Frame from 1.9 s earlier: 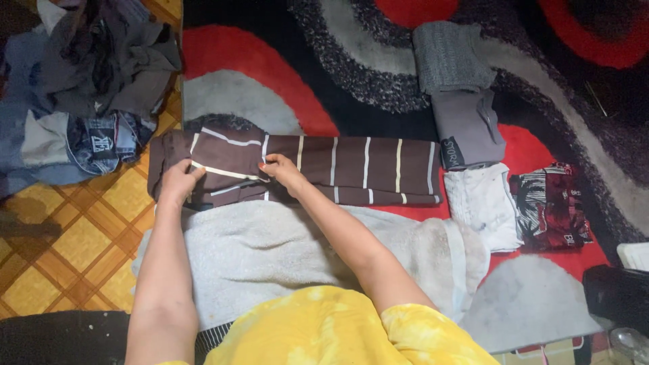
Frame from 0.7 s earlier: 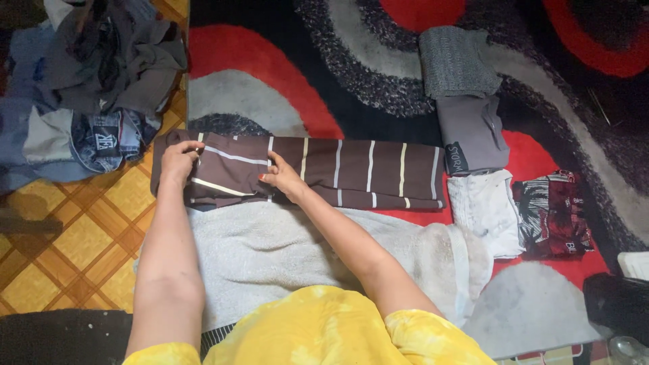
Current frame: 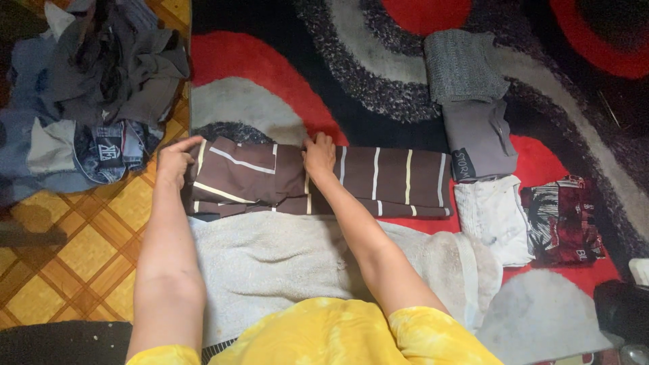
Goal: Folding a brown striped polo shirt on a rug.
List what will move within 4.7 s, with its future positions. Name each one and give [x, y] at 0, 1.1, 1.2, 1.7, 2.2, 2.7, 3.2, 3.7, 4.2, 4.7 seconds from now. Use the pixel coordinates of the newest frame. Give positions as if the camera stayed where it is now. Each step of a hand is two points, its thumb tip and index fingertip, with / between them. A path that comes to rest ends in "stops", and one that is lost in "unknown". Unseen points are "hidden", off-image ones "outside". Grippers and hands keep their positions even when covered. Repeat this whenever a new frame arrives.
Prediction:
brown striped polo shirt: [304, 179] [303, 169] [303, 169] [304, 172] [301, 173] [304, 169] [304, 170] [304, 169] [303, 167] [292, 170]
left hand: [192, 160]/[199, 138] [211, 164]/[197, 160] [209, 169]/[192, 164] [233, 171]/[212, 151] [179, 190]/[174, 187] [180, 150]/[176, 148] [188, 162]/[185, 165] [180, 152]/[182, 134] [197, 150]/[168, 137] [214, 158]/[181, 129]
right hand: [304, 151]/[305, 139] [270, 177]/[263, 157] [271, 178]/[264, 158] [256, 200]/[250, 170] [265, 201]/[256, 173] [270, 198]/[258, 172] [247, 197]/[237, 161] [253, 201]/[242, 171] [270, 195]/[259, 164] [303, 187]/[293, 161]

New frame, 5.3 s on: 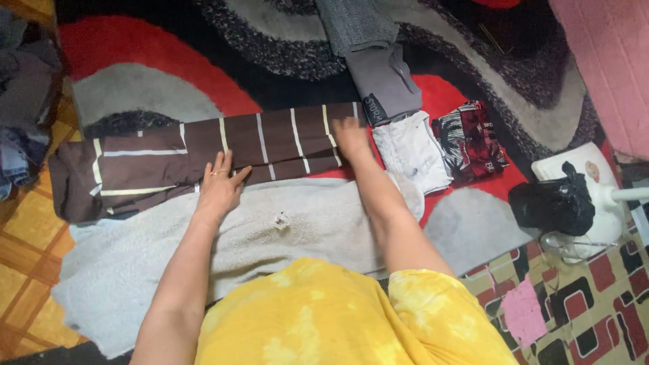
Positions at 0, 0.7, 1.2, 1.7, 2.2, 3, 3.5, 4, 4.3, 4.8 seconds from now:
brown striped polo shirt: [211, 154] [212, 157] [209, 156] [207, 151] [214, 150] [177, 163] stops
left hand: [241, 184]/[250, 167] [234, 181]/[239, 171] [235, 183]/[237, 166] [230, 182]/[237, 166] [230, 185]/[237, 164] [205, 141]/[229, 145] [220, 152]/[207, 136] [200, 166]/[186, 153] [250, 176]/[233, 146] [243, 175]/[226, 150]
right hand: [341, 132]/[338, 120] [336, 133]/[336, 129] [353, 138]/[353, 136] [355, 135]/[368, 128] [353, 134]/[358, 134] [243, 183]/[238, 160] [276, 195]/[269, 190] [297, 154]/[301, 147] [255, 159]/[263, 128] [264, 154]/[269, 125]

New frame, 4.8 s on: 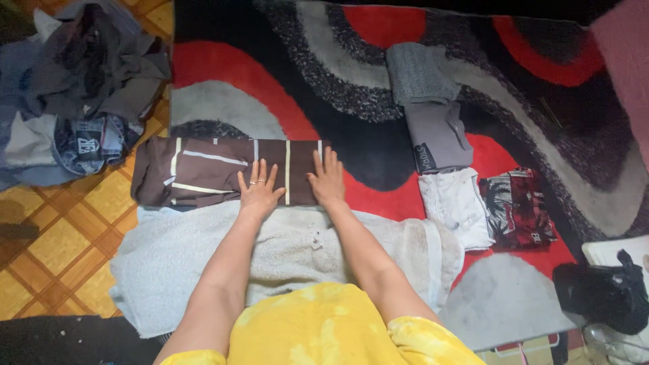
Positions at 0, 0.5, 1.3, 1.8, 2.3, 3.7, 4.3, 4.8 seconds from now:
brown striped polo shirt: [232, 171] [231, 170] [262, 164] [263, 168] [292, 151] [307, 166] [311, 171] [295, 172]
left hand: [284, 189]/[275, 164] [246, 174]/[244, 158] [194, 197]/[175, 202] [191, 173]/[185, 172] [205, 172]/[210, 167] [215, 161]/[218, 166] [232, 171]/[229, 155] [270, 155]/[294, 154]
right hand: [307, 174]/[317, 149] [318, 176]/[325, 168] [348, 160]/[350, 150] [343, 164]/[343, 152] [379, 156]/[380, 142] [389, 169]/[389, 163] [392, 176]/[395, 166] [358, 161]/[361, 141]

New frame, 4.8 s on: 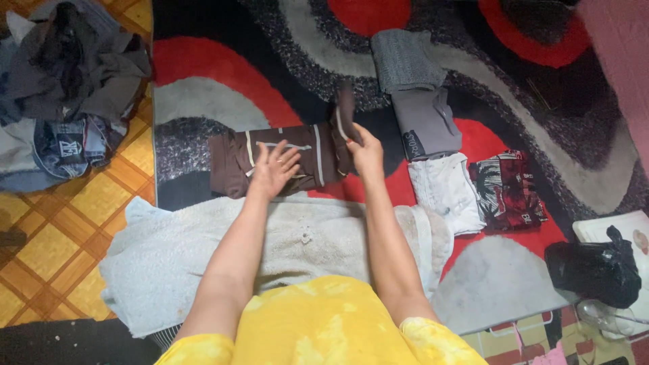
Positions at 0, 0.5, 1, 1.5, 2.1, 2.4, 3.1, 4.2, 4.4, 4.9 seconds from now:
brown striped polo shirt: [287, 157] [269, 152] [266, 159] [264, 159] [308, 168] [310, 168] [312, 170] [308, 175] stops
left hand: [261, 142]/[286, 141] [241, 139]/[279, 149] [238, 164]/[235, 153] [234, 165]/[227, 161] [263, 163]/[258, 159] [267, 165]/[268, 159] [267, 156]/[258, 142] [266, 153]/[266, 147] [271, 156]/[272, 151] [264, 149]/[255, 149]
right hand: [348, 143]/[350, 124] [285, 155]/[281, 133] [310, 160]/[315, 144] [292, 164]/[301, 159] [316, 163]/[319, 148] [271, 160]/[278, 141] [285, 158]/[288, 142] [283, 149]/[278, 139] [283, 152]/[277, 140] [278, 153]/[274, 146]

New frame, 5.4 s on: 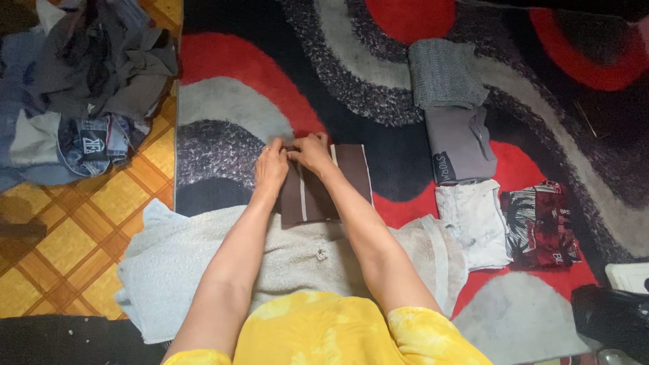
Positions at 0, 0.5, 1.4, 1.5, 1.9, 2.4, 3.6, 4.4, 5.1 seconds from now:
left hand: [284, 151]/[282, 144] [277, 165]/[271, 150] [275, 201]/[267, 187] [274, 199]/[266, 185] [273, 209]/[261, 187] [278, 210]/[256, 183] [281, 212]/[268, 183] [276, 199]/[273, 191] [282, 195]/[272, 178]
right hand: [288, 156]/[292, 149] [288, 154]/[290, 145] [291, 227]/[290, 206] [286, 227]/[285, 205] [294, 211]/[291, 198] [286, 211]/[286, 199] [286, 212]/[283, 196] [290, 210]/[287, 198] [298, 200]/[296, 189]

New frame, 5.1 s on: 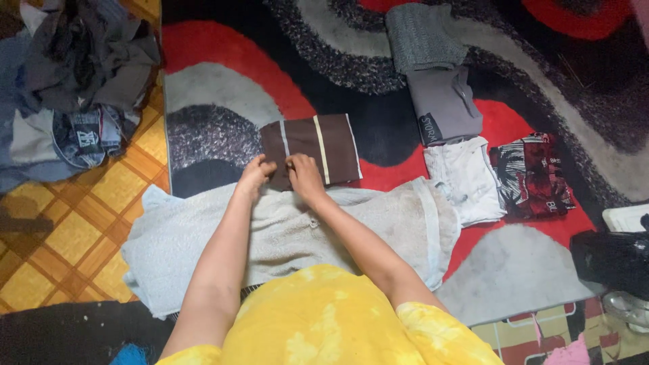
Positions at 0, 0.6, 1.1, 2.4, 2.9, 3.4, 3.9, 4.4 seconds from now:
left hand: [276, 169]/[266, 155] [266, 140]/[256, 137] [294, 152]/[277, 130] [294, 193]/[287, 169] [293, 203]/[286, 188] [288, 197]/[288, 184] [276, 151]/[270, 152] [276, 152]/[279, 153]
right hand: [291, 169]/[287, 160] [315, 143]/[320, 118] [316, 143]/[320, 122] [319, 157]/[323, 132] [271, 154]/[274, 132] [318, 141]/[325, 116] [344, 145]/[347, 139] [347, 147]/[345, 144]

